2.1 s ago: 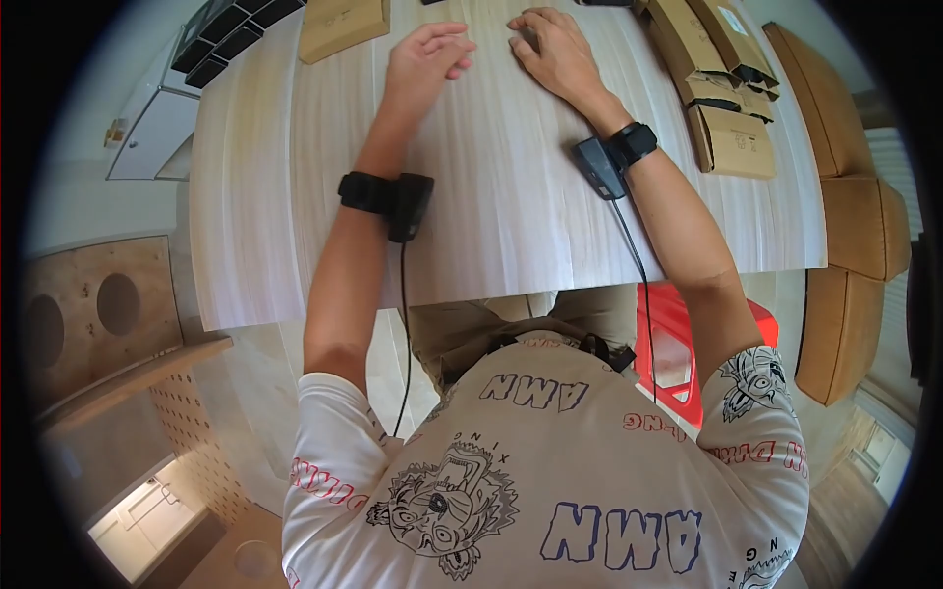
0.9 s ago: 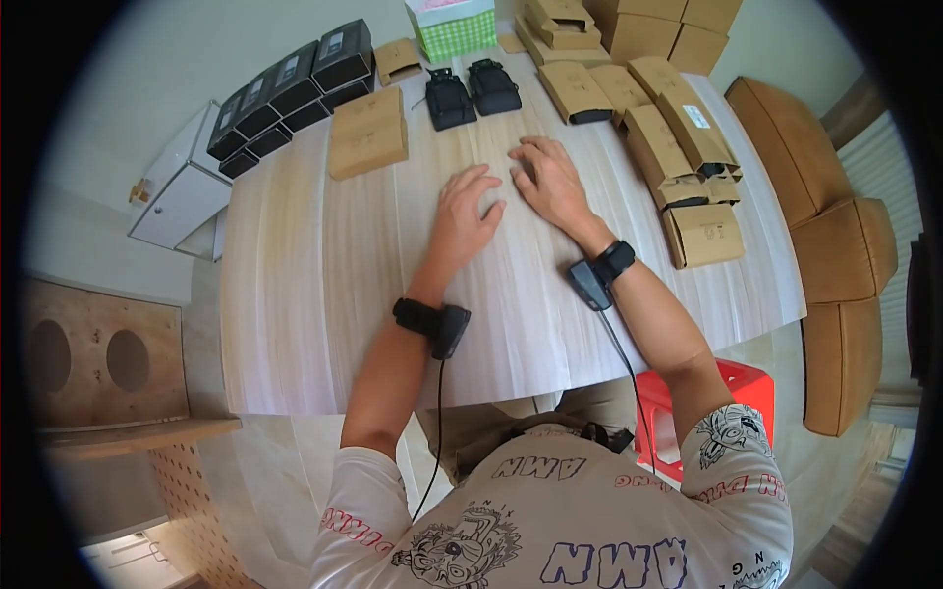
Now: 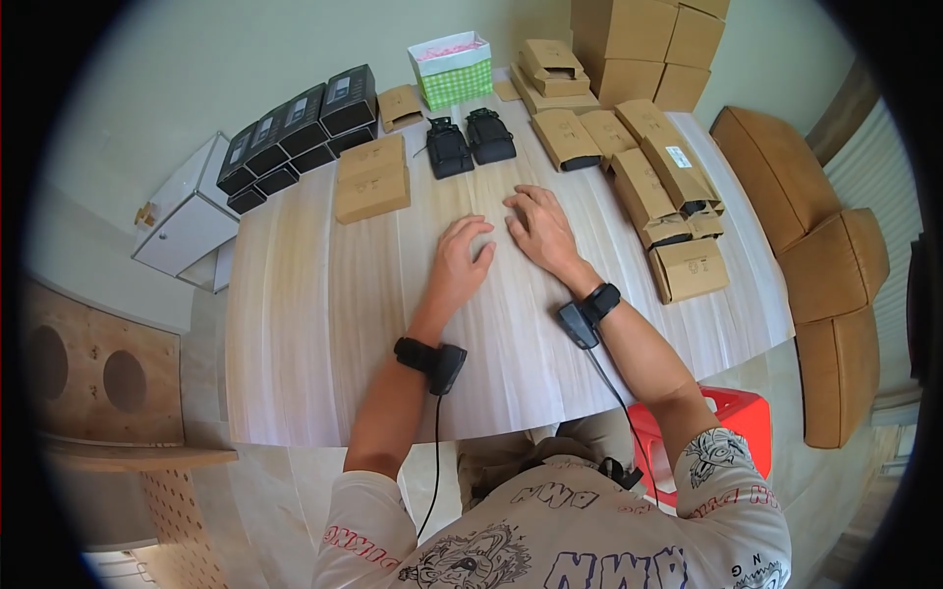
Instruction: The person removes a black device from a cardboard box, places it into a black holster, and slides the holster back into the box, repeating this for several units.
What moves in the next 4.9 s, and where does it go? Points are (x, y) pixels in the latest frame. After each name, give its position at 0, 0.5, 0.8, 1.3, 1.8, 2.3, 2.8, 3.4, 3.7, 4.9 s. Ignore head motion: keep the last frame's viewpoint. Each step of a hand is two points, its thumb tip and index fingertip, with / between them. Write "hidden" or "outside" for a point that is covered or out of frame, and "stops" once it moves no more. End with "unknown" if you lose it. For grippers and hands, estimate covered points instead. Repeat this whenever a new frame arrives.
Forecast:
brown cardboard box: (566, 137) (566, 137) (557, 153) (515, 237) (508, 247) (479, 238) (372, 228) stops
black holster pouch: hidden hidden hidden hidden (555, 243) (552, 229) (539, 223) (546, 188) (529, 143) (459, 128)
left hand: (489, 245)/(488, 229) (487, 244)/(485, 227) (491, 245)/(485, 222) (514, 274)/(488, 210) (522, 291)/(498, 214) (500, 280)/(471, 212) (393, 258)/(375, 217) (455, 250)/(455, 232) (462, 248)/(463, 238) (463, 248)/(463, 237)
right hand: (514, 220)/(513, 203) (541, 154)/(556, 128) (549, 186)/(563, 149) (564, 232)/(563, 219) (551, 240)/(555, 250) (559, 250)/(557, 206) (557, 256)/(564, 203) (548, 220)/(575, 182) (523, 168)/(553, 142) (459, 168)/(482, 116)

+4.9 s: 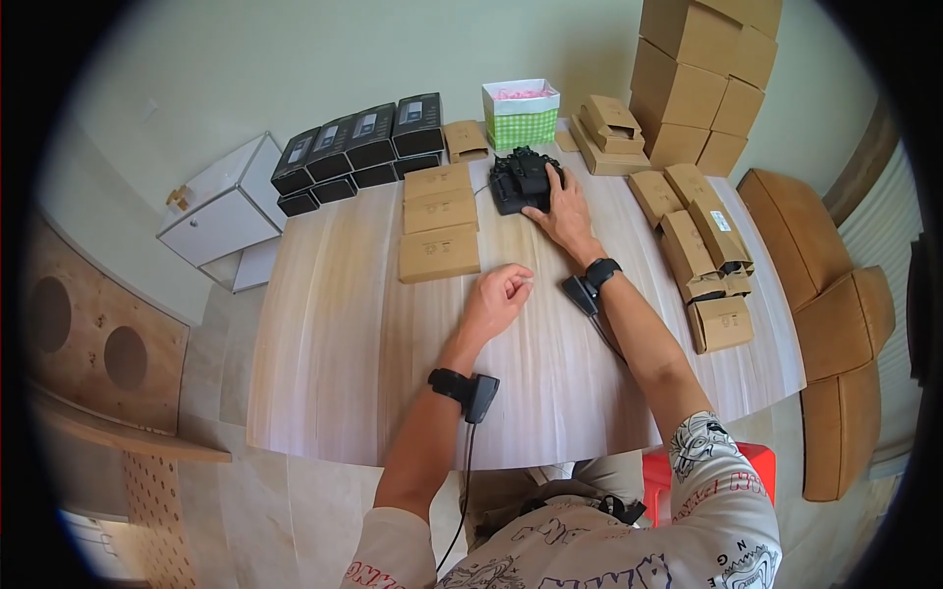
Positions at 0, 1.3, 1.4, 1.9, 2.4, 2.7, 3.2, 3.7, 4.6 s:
brown cardboard box: (721, 324) (721, 324) (721, 324) (721, 324) (721, 324) (719, 324) (590, 327) (560, 303) (565, 302)
left hand: (527, 286)/(528, 276) (527, 285)/(529, 276) (527, 285)/(528, 275) (527, 284)/(528, 273) (526, 284)/(529, 273) (527, 284)/(529, 273) (570, 346)/(577, 287) (556, 338)/(565, 271) (562, 343)/(563, 269)
right hand: (525, 210)/(553, 163) (745, 250)/(764, 240) (748, 272)/(765, 260) (736, 286)/(753, 264) (701, 217)/(711, 204) (732, 327)/(751, 324) (624, 343)/(632, 320) (592, 293)/(588, 290) (592, 309)/(585, 287)

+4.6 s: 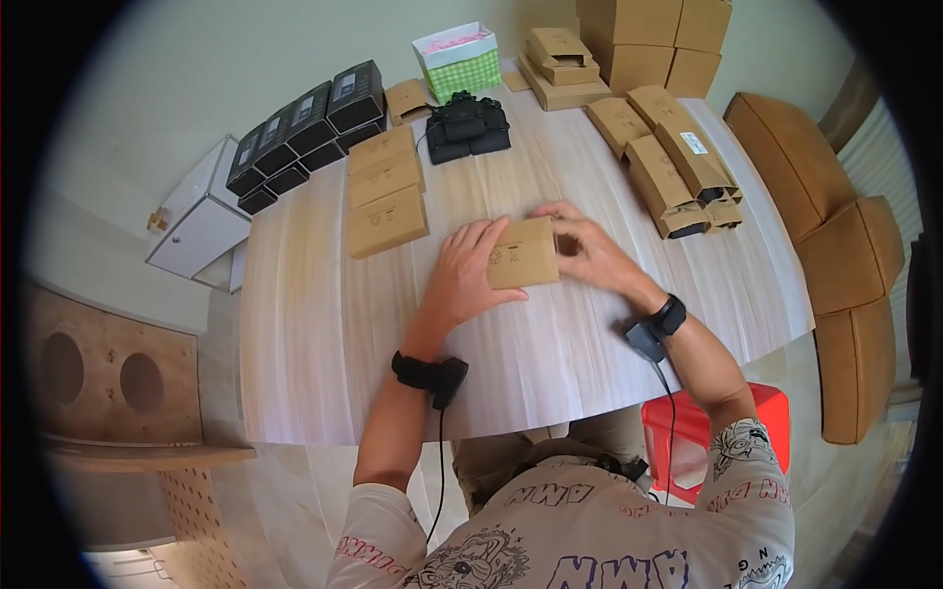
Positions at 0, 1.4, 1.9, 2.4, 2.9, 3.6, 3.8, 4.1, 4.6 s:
brown cardboard box: (514, 255) (377, 158) stops
cardboard box with white label: (695, 156) (695, 156) (695, 156) (694, 151) (512, 271) stops
brown cardboard box: (659, 174) (659, 174) (659, 174) (659, 174) (659, 174) (615, 176) (630, 164) (675, 146) (637, 113)
left hand: (520, 299)/(507, 219) (392, 190)/(373, 136) (418, 223)/(387, 169) (451, 252)/(423, 196) (515, 311)/(493, 233) (508, 303)/(484, 236) stops
right hand: (547, 258)/(537, 234) (489, 207)/(490, 169) (483, 203)/(487, 165) (684, 180)/(718, 152) (542, 279)/(522, 217) (615, 202)/(627, 157) (639, 174)/(659, 138) (678, 147)/(696, 126) (634, 108)/(653, 90)

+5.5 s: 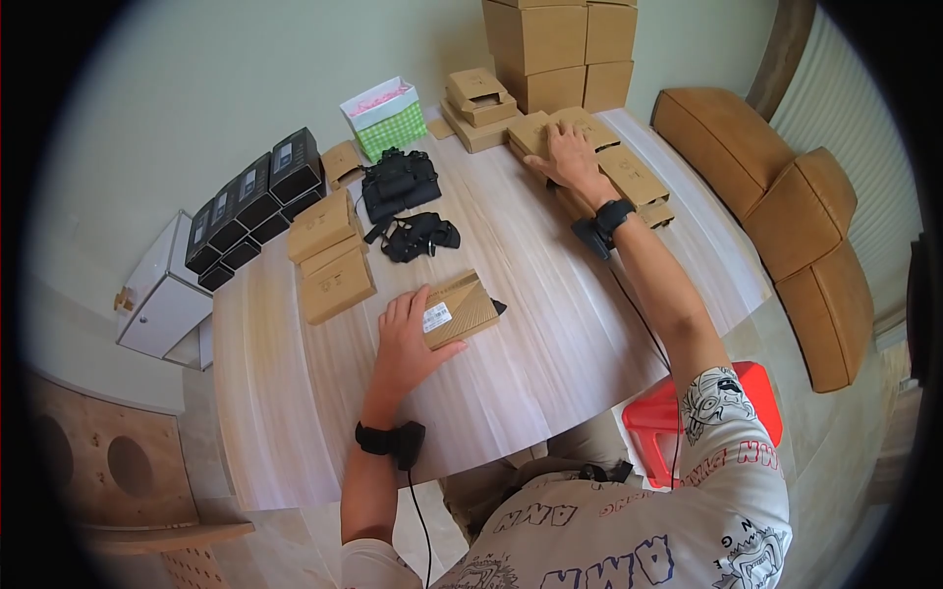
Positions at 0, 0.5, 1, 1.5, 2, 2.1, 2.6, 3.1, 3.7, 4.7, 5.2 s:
cardboard box with white label: (454, 309) (453, 310) (453, 309) (453, 310) (454, 310) (455, 310) (454, 311) (454, 311) (454, 310) (412, 323) (325, 273)
black strap harness: (500, 308) (500, 308) (500, 308) (500, 308) (500, 308) (500, 308) (500, 308) (500, 308) (500, 308) (474, 289) (445, 298)
brown cardboard box: (536, 141) (488, 169) (468, 181) (501, 172) (531, 191) (559, 199) (601, 204) (611, 201) stops
left hand: (462, 345)/(426, 287) (460, 344)/(426, 286) (461, 345)/(426, 286) (461, 346)/(426, 286) (460, 345)/(426, 286) (460, 345)/(426, 286) (460, 344)/(426, 286) (460, 344)/(426, 287) (458, 343)/(424, 285) (421, 355)/(390, 298) (340, 302)/(307, 252)
right hand: (531, 158)/(551, 129) (507, 235)/(510, 194) (463, 209)/(481, 164) (489, 191)/(513, 159) (538, 221)/(544, 176) (567, 230)/(574, 183) (600, 232)/(617, 192) (613, 219)/(636, 190) (526, 283)/(517, 273) (498, 296)/(481, 261) (473, 307)/(461, 273)

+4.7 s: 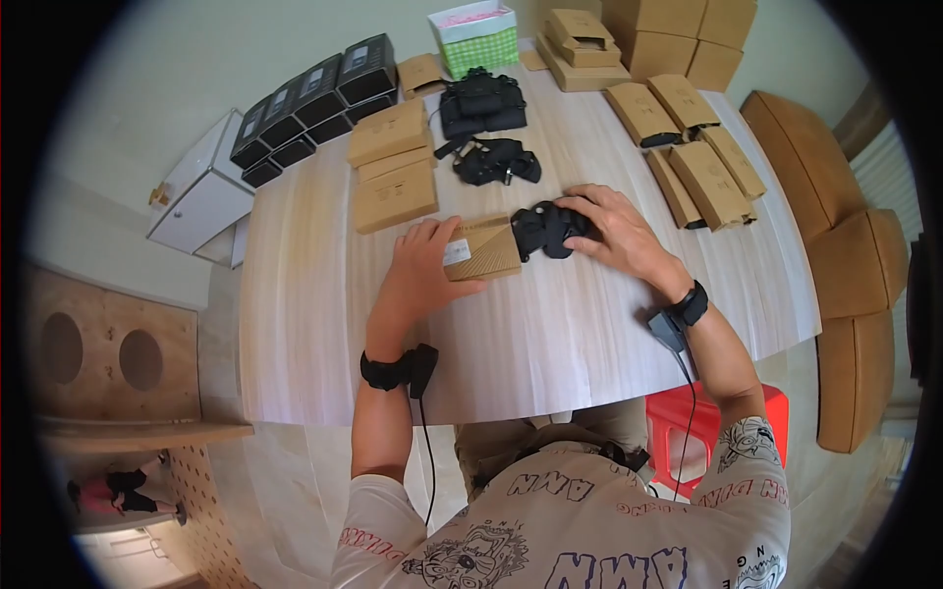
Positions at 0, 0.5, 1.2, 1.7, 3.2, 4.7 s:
cardboard box with white label: (474, 250) (388, 179) (389, 166) stops
black strap harness: (550, 230) (518, 231) (485, 193) (486, 193) (499, 184) (499, 184)
brown cardboard box: (734, 162) (734, 162) (734, 162) (734, 162) (734, 162) (742, 265)
left hand: (475, 288)/(454, 219) (397, 214)/(370, 155) (416, 187)/(389, 147) (438, 159)/(413, 121) (487, 256)/(486, 236) (489, 259)/(490, 241)
right hand: (573, 244)/(564, 202) (544, 249)/(539, 210) (503, 212)/(509, 178) (503, 212)/(510, 177) (697, 199)/(729, 181) (746, 295)/(776, 267)

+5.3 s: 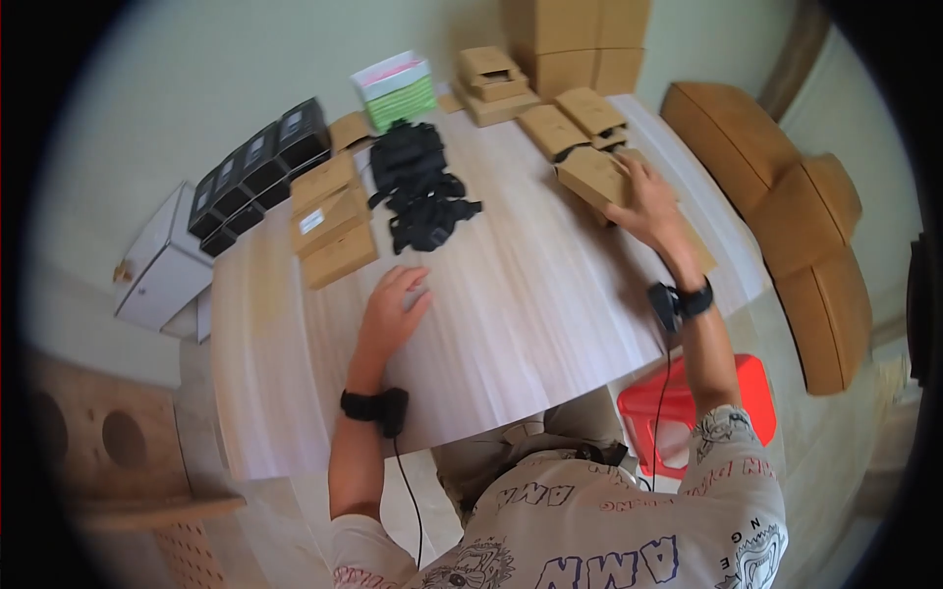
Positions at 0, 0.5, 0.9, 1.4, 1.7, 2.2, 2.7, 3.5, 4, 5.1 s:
brown cardboard box: (600, 180) (443, 293) (440, 296) (447, 295) (453, 293) (424, 282) (424, 282) (439, 276) (434, 280) (324, 189)
black padded clip mount: hidden hidden (396, 319) (462, 291) (505, 274) (513, 240) (527, 206) stops
left hand: (429, 296)/(423, 270) (454, 331)/(425, 263) (378, 287)/(346, 264) (412, 302)/(390, 268) (438, 336)/(417, 272) (403, 315)/(376, 262) (374, 298)/(370, 290) (391, 286)/(391, 273) (418, 291)/(385, 255) (320, 221)/(301, 175)
right hand: (607, 209)/(620, 158) (486, 264)/(477, 244) (485, 275)/(481, 269) (486, 288)/(486, 278) (483, 293)/(472, 269) (541, 237)/(514, 206) (475, 271)/(474, 254) (472, 270)/(483, 274) (470, 279)/(482, 277) (479, 271)/(476, 271)

